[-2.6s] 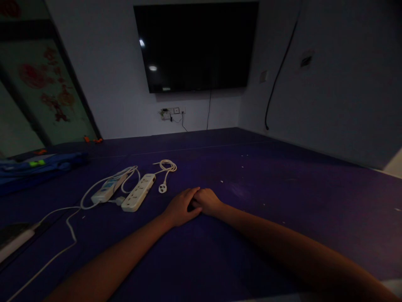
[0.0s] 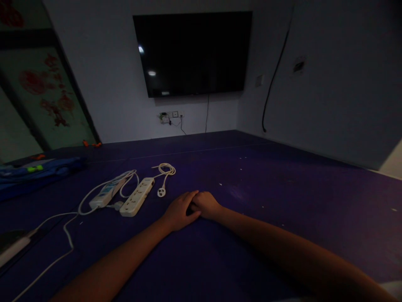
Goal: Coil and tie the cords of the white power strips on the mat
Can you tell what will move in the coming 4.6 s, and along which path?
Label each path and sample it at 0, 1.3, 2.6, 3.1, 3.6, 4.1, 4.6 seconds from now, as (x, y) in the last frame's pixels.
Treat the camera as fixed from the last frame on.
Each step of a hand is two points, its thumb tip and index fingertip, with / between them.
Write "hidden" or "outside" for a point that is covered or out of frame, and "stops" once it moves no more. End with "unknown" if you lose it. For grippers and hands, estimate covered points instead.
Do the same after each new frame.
left hand: (200, 213)/(199, 193) (200, 213)/(199, 193) (200, 214)/(200, 192) (200, 214)/(200, 193) (188, 197)/(186, 185) (166, 189)/(151, 180) (159, 189)/(150, 184)
right hand: (193, 205)/(190, 204) (193, 206)/(190, 203) (193, 206)/(191, 204) (193, 205)/(191, 204) (191, 200)/(193, 202) stops

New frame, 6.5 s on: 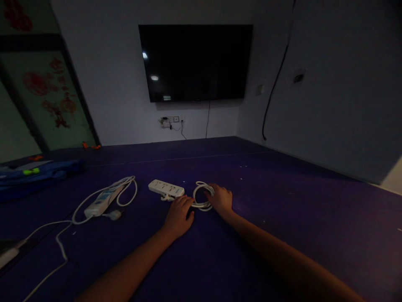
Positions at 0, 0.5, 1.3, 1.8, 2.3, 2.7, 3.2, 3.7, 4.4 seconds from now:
left hand: (192, 212)/(196, 200) (197, 214)/(192, 190) (190, 201)/(180, 190) (192, 203)/(176, 181) (187, 202)/(179, 184) (188, 201)/(180, 185) (189, 202)/(183, 189) stops
right hand: (208, 192)/(209, 186) (208, 190)/(202, 182) (204, 196)/(191, 191) (201, 199)/(189, 195) (200, 198)/(190, 188) (199, 196)/(191, 185) (200, 196)/(192, 184) (203, 197)/(195, 185) (202, 194)/(197, 183)

